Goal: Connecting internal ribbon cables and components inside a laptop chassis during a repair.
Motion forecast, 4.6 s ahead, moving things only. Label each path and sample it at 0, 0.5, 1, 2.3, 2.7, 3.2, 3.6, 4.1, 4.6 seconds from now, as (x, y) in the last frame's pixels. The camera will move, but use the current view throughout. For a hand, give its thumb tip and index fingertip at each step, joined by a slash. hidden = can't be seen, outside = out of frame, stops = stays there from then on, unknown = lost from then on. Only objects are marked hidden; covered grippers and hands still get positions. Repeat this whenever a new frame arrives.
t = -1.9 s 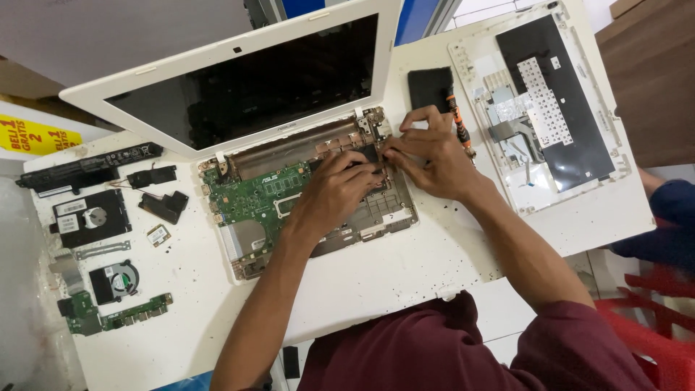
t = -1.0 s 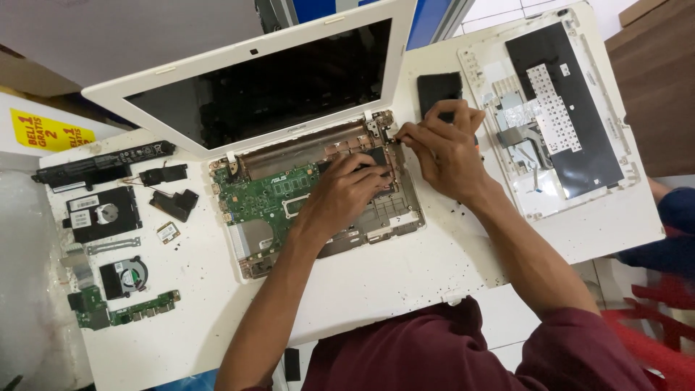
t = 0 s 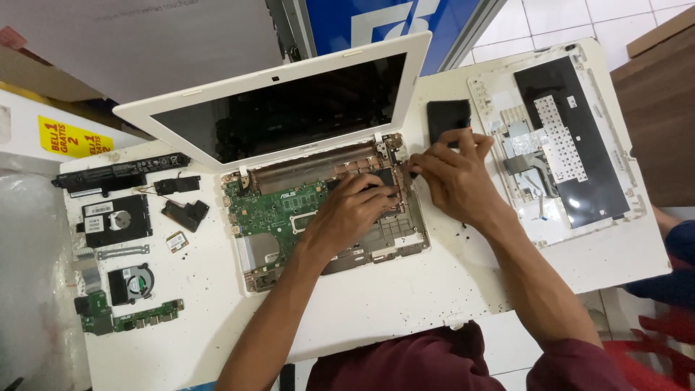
thin black laptop cable: (406, 164) (411, 164) (404, 164) (399, 150) (400, 135) (395, 141) (404, 131) (406, 142) (395, 147)
right hand: (413, 164)/(411, 161) (417, 169)/(418, 171) (414, 159)/(409, 162) (402, 147)/(399, 149) (409, 134)/(404, 134) (401, 142)/(402, 139) (416, 128)/(412, 124) (418, 137)/(411, 139) (398, 146)/(401, 146)

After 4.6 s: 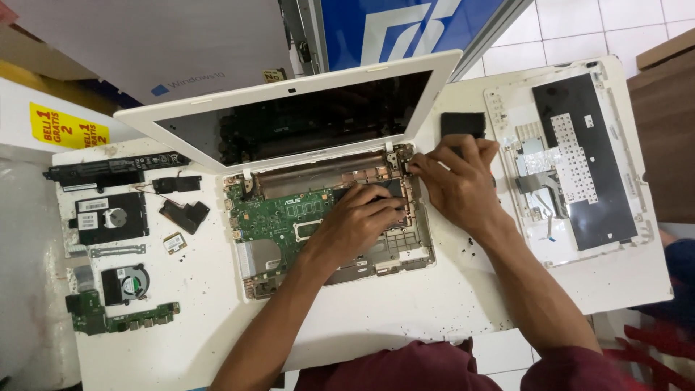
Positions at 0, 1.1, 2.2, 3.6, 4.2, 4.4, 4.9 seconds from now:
right hand: (411, 163)/(415, 163) (413, 175)/(410, 167) (415, 169)/(415, 162) (417, 165)/(415, 163) (421, 164)/(414, 163) (414, 169)/(409, 166) (428, 175)/(424, 165)

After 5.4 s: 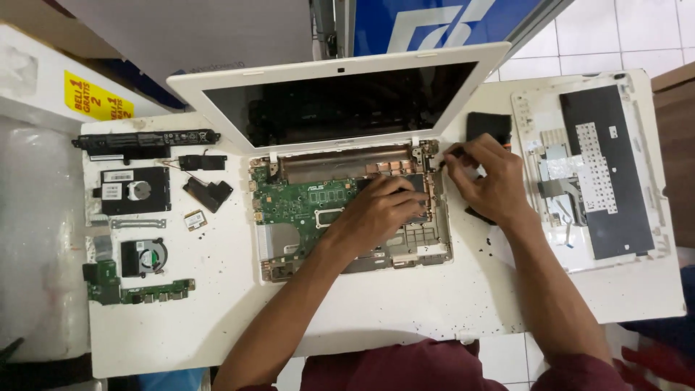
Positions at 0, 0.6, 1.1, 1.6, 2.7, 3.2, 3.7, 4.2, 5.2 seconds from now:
thin black laptop cable: (445, 156) (445, 155) (452, 157) (442, 159) (435, 153) (433, 151) (430, 153) (430, 153) (430, 160)
right hand: (442, 156)/(451, 159) (445, 156)/(445, 151) (448, 158)/(445, 154) (443, 159)/(443, 160) (439, 151)/(437, 146) (439, 151)/(434, 144) (433, 150)/(429, 144) (432, 152)/(429, 145) (438, 160)/(432, 154)

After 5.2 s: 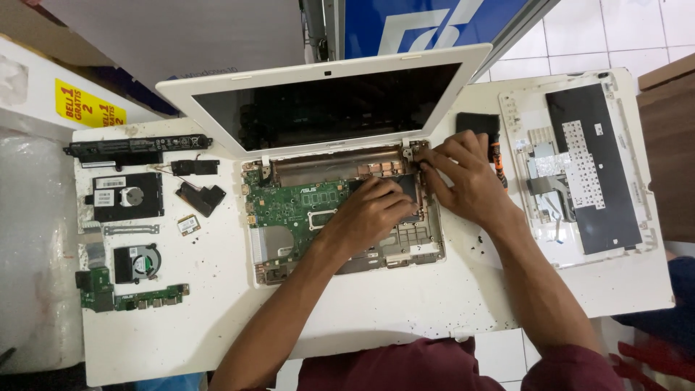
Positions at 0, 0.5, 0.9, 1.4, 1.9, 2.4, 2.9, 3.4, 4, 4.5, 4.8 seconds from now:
thin black laptop cable: (418, 162) (415, 165) (407, 165) (402, 165) (399, 166) (396, 168) (396, 165) (397, 168) (407, 162) (404, 158) (401, 165)
left hand: (411, 213)/(408, 212) (399, 200)/(397, 201) (390, 192)/(386, 191) (380, 178)/(380, 173) (380, 180)/(381, 172) (376, 179)/(377, 171) (376, 177)/(377, 171) (376, 175)/(377, 172) (376, 176)/(378, 171) (373, 176)/(376, 168) (370, 177)/(373, 169)
right hand: (426, 162)/(420, 156) (422, 166)/(417, 161) (414, 173)/(413, 169) (413, 172)/(410, 167) (411, 170)/(408, 163) (403, 167)/(402, 164) (403, 173)/(400, 166) (401, 173)/(401, 169) (414, 160)/(414, 157) (412, 160)/(406, 155) (411, 163)/(404, 168)

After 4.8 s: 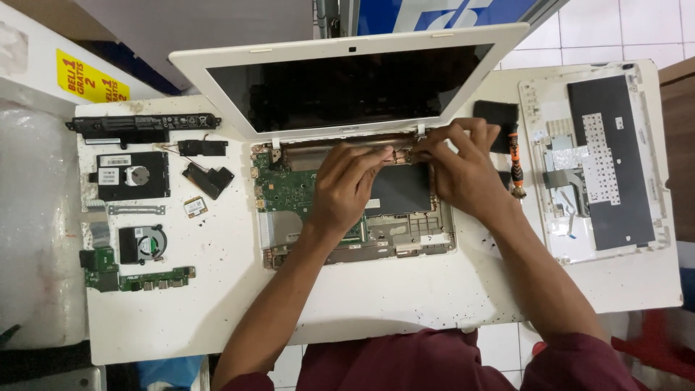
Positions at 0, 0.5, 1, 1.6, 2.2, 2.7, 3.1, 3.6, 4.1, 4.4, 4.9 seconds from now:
thin black laptop cable: (418, 150) (423, 143) (416, 147) (415, 145) (405, 152) (404, 148) (397, 152) (402, 154) (407, 150) (406, 154) (401, 156)
right hand: (429, 147)/(421, 153) (432, 141)/(430, 141) (415, 150)/(418, 146) (418, 148)/(416, 144) (408, 156)/(406, 154) (412, 157)/(409, 152) (406, 157)/(405, 153) (407, 156)/(403, 154) (408, 150)/(416, 161) (408, 158)/(411, 160) (405, 165)/(403, 163)

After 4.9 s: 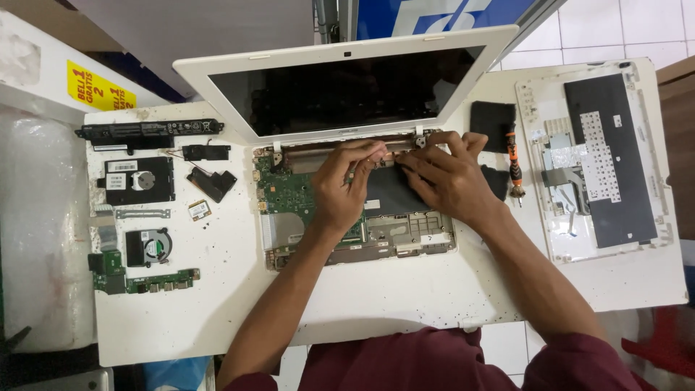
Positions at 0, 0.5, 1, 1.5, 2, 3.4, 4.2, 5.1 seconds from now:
thin black laptop cable: (400, 156) (402, 156) (405, 160) (402, 158) (399, 157) (388, 157) (384, 146) (379, 144)
right hand: (404, 165)/(402, 163) (410, 160)/(408, 158) (408, 161)/(409, 159) (405, 162)/(409, 159) (406, 165)/(408, 168) (399, 157)/(392, 158) (391, 149)/(393, 149) (378, 155)/(379, 152)

